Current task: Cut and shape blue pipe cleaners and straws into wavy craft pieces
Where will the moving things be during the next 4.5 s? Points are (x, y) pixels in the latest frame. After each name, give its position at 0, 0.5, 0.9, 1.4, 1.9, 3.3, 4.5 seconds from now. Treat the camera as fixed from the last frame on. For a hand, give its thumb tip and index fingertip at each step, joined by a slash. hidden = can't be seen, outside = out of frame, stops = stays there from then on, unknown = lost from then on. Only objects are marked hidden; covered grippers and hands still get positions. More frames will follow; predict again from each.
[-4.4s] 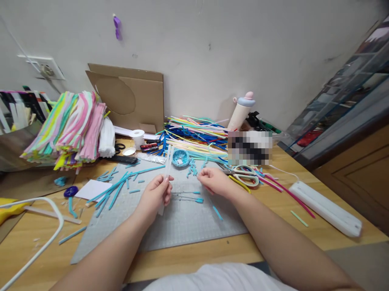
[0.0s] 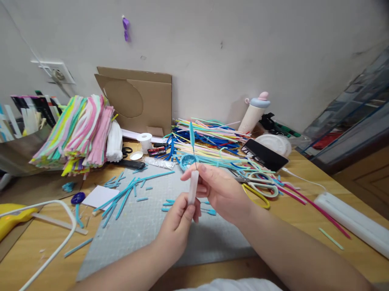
pair of translucent glue sticks: (191, 198) (193, 201) (194, 204) (194, 203) (193, 202) (184, 239) (180, 234)
blue pipe cleaner with trimmed middle: (194, 155) (199, 166) (199, 169) (202, 168) (199, 172) (209, 171) (216, 184)
left hand: (194, 205)/(200, 211) (195, 209)/(203, 212) (197, 212)/(206, 212) (199, 206)/(207, 212) (196, 204)/(204, 214) (204, 200)/(204, 214) (199, 206)/(202, 217)
right hand: (201, 165)/(184, 178) (201, 173)/(190, 191) (198, 180)/(193, 194) (201, 182)/(195, 192) (198, 184)/(191, 193) (207, 178)/(201, 183) (210, 189)/(206, 189)

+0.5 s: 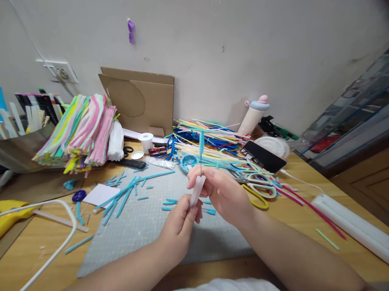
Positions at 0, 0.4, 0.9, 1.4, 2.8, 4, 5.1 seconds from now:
pair of translucent glue sticks: (194, 200) (195, 202) (195, 201) (195, 200) (185, 235) (181, 232) (180, 245)
blue pipe cleaner with trimmed middle: (201, 164) (201, 168) (204, 166) (201, 170) (210, 170) (216, 184) (208, 201)
left hand: (196, 207)/(204, 210) (198, 210)/(206, 210) (200, 204)/(208, 210) (197, 202)/(204, 211) (205, 198)/(205, 211) (200, 204)/(203, 216) (198, 213)/(208, 220)
right hand: (204, 171)/(192, 189) (201, 178)/(195, 192) (204, 179)/(197, 189) (200, 182)/(193, 190) (208, 177)/(203, 182) (211, 188)/(206, 188) (202, 202)/(205, 203)

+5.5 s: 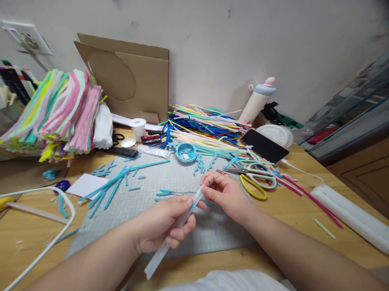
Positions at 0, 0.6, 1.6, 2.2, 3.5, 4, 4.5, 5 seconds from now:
pair of translucent glue sticks: (174, 232) (175, 227) (184, 215) (183, 229) (193, 244) (177, 207) (140, 166) (128, 145)
blue pipe cleaner with trimmed middle: (210, 185) (210, 185) (214, 174) (217, 185) (220, 204) (208, 191) (211, 183) (208, 181)
left hand: (193, 197)/(205, 208) (196, 202)/(200, 215) (197, 200)/(198, 215) (196, 210)/(194, 224) (205, 242)/(196, 265) (190, 202)/(190, 215) (152, 163)/(154, 156) (142, 143)/(141, 136)
right hand: (202, 188)/(205, 189) (201, 188)/(205, 190) (206, 188)/(198, 184) (226, 179)/(215, 178) (216, 212)/(209, 214) (210, 195)/(204, 199) (213, 184)/(208, 185) (209, 183)/(205, 185)

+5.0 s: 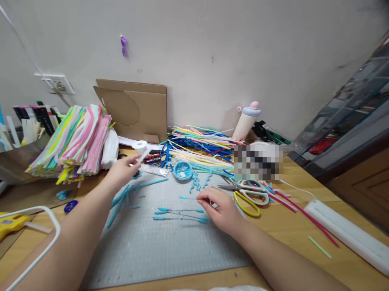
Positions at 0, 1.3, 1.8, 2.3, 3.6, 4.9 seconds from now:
pair of translucent glue sticks: (132, 167) (135, 185) stops
blue pipe cleaner with trimmed middle: (201, 200) (195, 210) (194, 209) (194, 210) (195, 210) hidden
left hand: (144, 165)/(143, 158) (119, 162)/(124, 158) unknown
right hand: (201, 201)/(198, 204) (198, 210)/(195, 213) stops

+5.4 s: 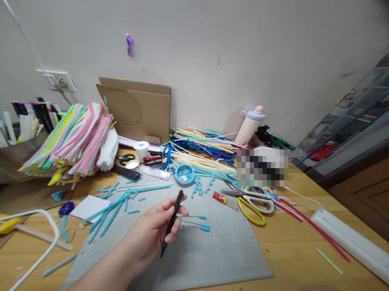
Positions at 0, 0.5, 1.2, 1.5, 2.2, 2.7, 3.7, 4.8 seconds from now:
blue pipe cleaner with trimmed middle: hidden (286, 268) (199, 220) (198, 220) (196, 224) (195, 225) (195, 224) (195, 231)
black pen: (172, 224) (173, 229) (180, 231) (180, 231) (183, 231) (181, 230) (181, 230) (180, 237)
left hand: (177, 207)/(186, 199) (183, 218)/(190, 210) (194, 234)/(201, 230) (191, 228)/(194, 239) (195, 236)/(204, 226) (192, 232)/(200, 236) (192, 232)/(201, 228) (189, 237)/(190, 238)

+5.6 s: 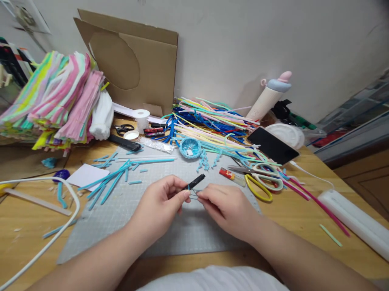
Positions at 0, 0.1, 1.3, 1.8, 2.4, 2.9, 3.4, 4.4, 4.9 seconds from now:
blue pipe cleaner with trimmed middle: (192, 192) (193, 193) (195, 191) (196, 195) (197, 203) (198, 193) (195, 194) (211, 214) (199, 192)
black pen: (183, 190) (185, 190) (187, 189) (184, 195) (186, 204) (191, 194) (186, 193) (202, 214) (192, 200)
left hand: (192, 193)/(190, 191) (189, 194)/(191, 193) (194, 193)/(193, 188) (187, 196)/(193, 194) (189, 204)/(196, 205) (197, 200)/(197, 196) (190, 195)/(193, 192) (207, 220)/(209, 215) (199, 197)/(199, 206)
right hand: (204, 201)/(199, 204) (203, 204)/(200, 208) (206, 201)/(202, 204) (205, 204)/(204, 205) (206, 205)/(205, 204) (203, 197)/(199, 201) (202, 202)/(207, 210) (214, 208)/(212, 207) (211, 198)/(211, 194)

